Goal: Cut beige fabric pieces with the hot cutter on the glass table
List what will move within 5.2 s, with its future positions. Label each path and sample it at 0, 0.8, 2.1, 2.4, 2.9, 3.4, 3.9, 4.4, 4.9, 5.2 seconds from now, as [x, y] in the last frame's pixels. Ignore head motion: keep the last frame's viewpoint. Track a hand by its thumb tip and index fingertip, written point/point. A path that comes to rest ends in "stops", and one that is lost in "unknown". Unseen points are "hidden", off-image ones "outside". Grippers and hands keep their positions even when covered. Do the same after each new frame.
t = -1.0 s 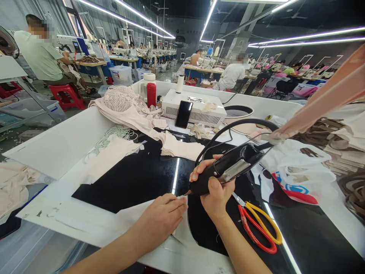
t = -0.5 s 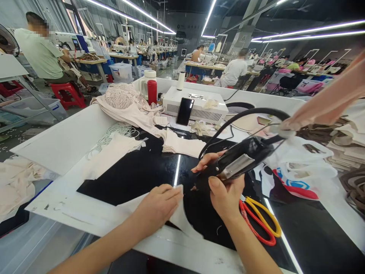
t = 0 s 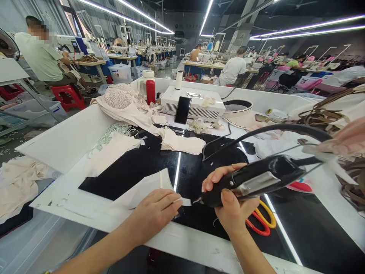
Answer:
black handheld hot cutter: [251, 181] [246, 178] [245, 185] [246, 186] [227, 173] [224, 173] [232, 177] [226, 181] [236, 185] [238, 179]
beige fabric piece: [149, 190] [150, 189] [149, 189] [150, 188] [150, 190] [149, 190] [149, 190] [149, 190] [150, 189] [156, 187]
left hand: [177, 210]/[184, 203] [184, 214]/[186, 205] [180, 214]/[184, 206] [174, 211]/[179, 205] [175, 211]/[180, 205] [175, 211]/[180, 206] [175, 211]/[179, 206] [175, 210]/[178, 206] [174, 211]/[178, 208] [163, 200]/[168, 195]
right hand: [220, 187]/[232, 169] [216, 185]/[228, 169] [215, 189]/[226, 174] [215, 190]/[226, 175] [202, 175]/[215, 163] [199, 176]/[212, 165] [205, 177]/[218, 167] [200, 183]/[211, 171] [208, 184]/[220, 173] [212, 182]/[224, 169]

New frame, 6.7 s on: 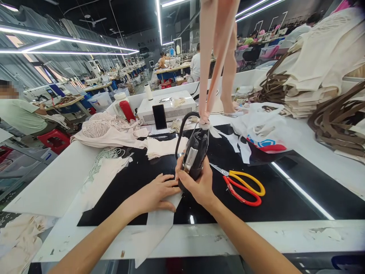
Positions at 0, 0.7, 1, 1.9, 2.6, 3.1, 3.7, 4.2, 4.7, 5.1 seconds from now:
black handheld hot cutter: [194, 155] [193, 162] [192, 168] [195, 167] [200, 168] [200, 170] [207, 171] [206, 175] [189, 153] [178, 153]
beige fabric piece: [160, 221] [159, 223] [158, 224] [158, 224] [162, 213] [165, 211] [163, 217] stops
left hand: [173, 212]/[184, 193] [176, 213]/[185, 196] [175, 214]/[184, 197] [177, 213]/[182, 191] [161, 193]/[168, 190] [168, 192]/[172, 189] [167, 194]/[171, 193] [164, 197]/[169, 194] stops
right hand: [174, 170]/[185, 161] [173, 176]/[182, 164] [172, 182]/[180, 170] [173, 182]/[183, 166] [178, 183]/[189, 164] [179, 188]/[194, 164] [182, 189]/[192, 167] [184, 187]/[189, 173] [171, 163]/[181, 150] [163, 161]/[171, 153]

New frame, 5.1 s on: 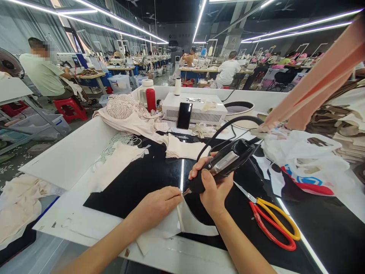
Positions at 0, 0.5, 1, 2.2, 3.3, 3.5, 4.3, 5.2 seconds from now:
black handheld hot cutter: [222, 164] [229, 167] [224, 170] [267, 199] [231, 182] [231, 180] [269, 205] [241, 191]
beige fabric piece: [171, 222] [171, 223] [171, 224] [178, 228] [175, 230] [176, 230] [169, 218] [165, 214]
left hand: [177, 203]/[184, 199] [177, 202]/[183, 202] [179, 204]/[182, 203] [180, 218]/[185, 215] [178, 218]/[184, 215] [178, 217]/[184, 214] [188, 232]/[193, 228] [182, 230]/[191, 228]
right hand: [201, 168]/[210, 161] [205, 171]/[217, 161] [203, 173]/[213, 165] [241, 209]/[251, 190] [208, 191]/[220, 179] [209, 192]/[222, 180] [242, 214]/[257, 195] [218, 205]/[229, 186]

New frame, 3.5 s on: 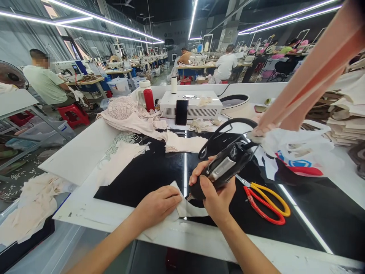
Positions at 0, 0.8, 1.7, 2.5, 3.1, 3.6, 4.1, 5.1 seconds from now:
black handheld hot cutter: [222, 166] [259, 185] [231, 175] [222, 174] [260, 151] stops
beige fabric piece: [176, 212] [169, 201] [165, 199] [169, 202] [181, 200] [181, 146] [183, 141] [182, 144]
left hand: [178, 203]/[184, 201] [187, 214]/[192, 212] [182, 214]/[190, 212] [185, 211]/[188, 213] [180, 185]/[178, 190] [166, 135]/[165, 135] [172, 133]/[169, 131] [125, 153]/[122, 151]
right hand: [200, 174]/[211, 163] [226, 188]/[240, 173] [206, 182]/[216, 167] [202, 177]/[211, 165] unknown

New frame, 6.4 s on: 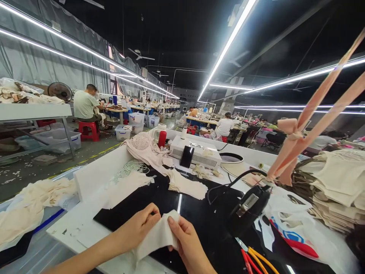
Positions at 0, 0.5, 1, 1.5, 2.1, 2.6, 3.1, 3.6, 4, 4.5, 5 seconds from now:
black handheld hot cutter: [249, 209] [249, 209] [249, 209] [249, 209] [249, 209] [249, 209] [249, 209] [248, 206] [235, 226] [225, 223] [223, 222]
beige fabric piece: [157, 236] [158, 243] [158, 243] [164, 252] [157, 222] [159, 218] [162, 221] stops
left hand: [162, 213]/[158, 226] [168, 216]/[160, 228] [168, 216]/[162, 227] [174, 235]/[168, 248] [142, 206]/[140, 212] [166, 229]/[173, 225] [168, 238]/[176, 233] [180, 263]/[182, 256] [178, 252]/[179, 258] [181, 253]/[182, 257] [181, 252]/[182, 256]
right hand: [169, 217]/[164, 226] [165, 240]/[159, 244] [164, 256]/[163, 263] [184, 238]/[174, 240] [181, 207]/[180, 210] [182, 224]/[174, 222] [235, 221]/[272, 205] [220, 208]/[235, 199] [213, 225]/[227, 204] [204, 223]/[218, 204] [202, 221]/[216, 204]

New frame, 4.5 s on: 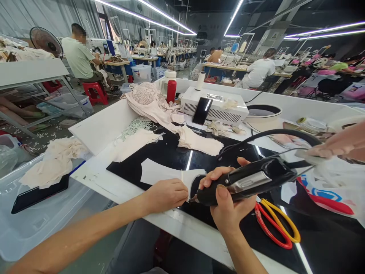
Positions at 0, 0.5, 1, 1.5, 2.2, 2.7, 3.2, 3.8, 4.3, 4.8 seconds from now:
black handheld hot cutter: [244, 181] [238, 181] [235, 180] [236, 182] [235, 183] [232, 182] [231, 181] [233, 182] stops

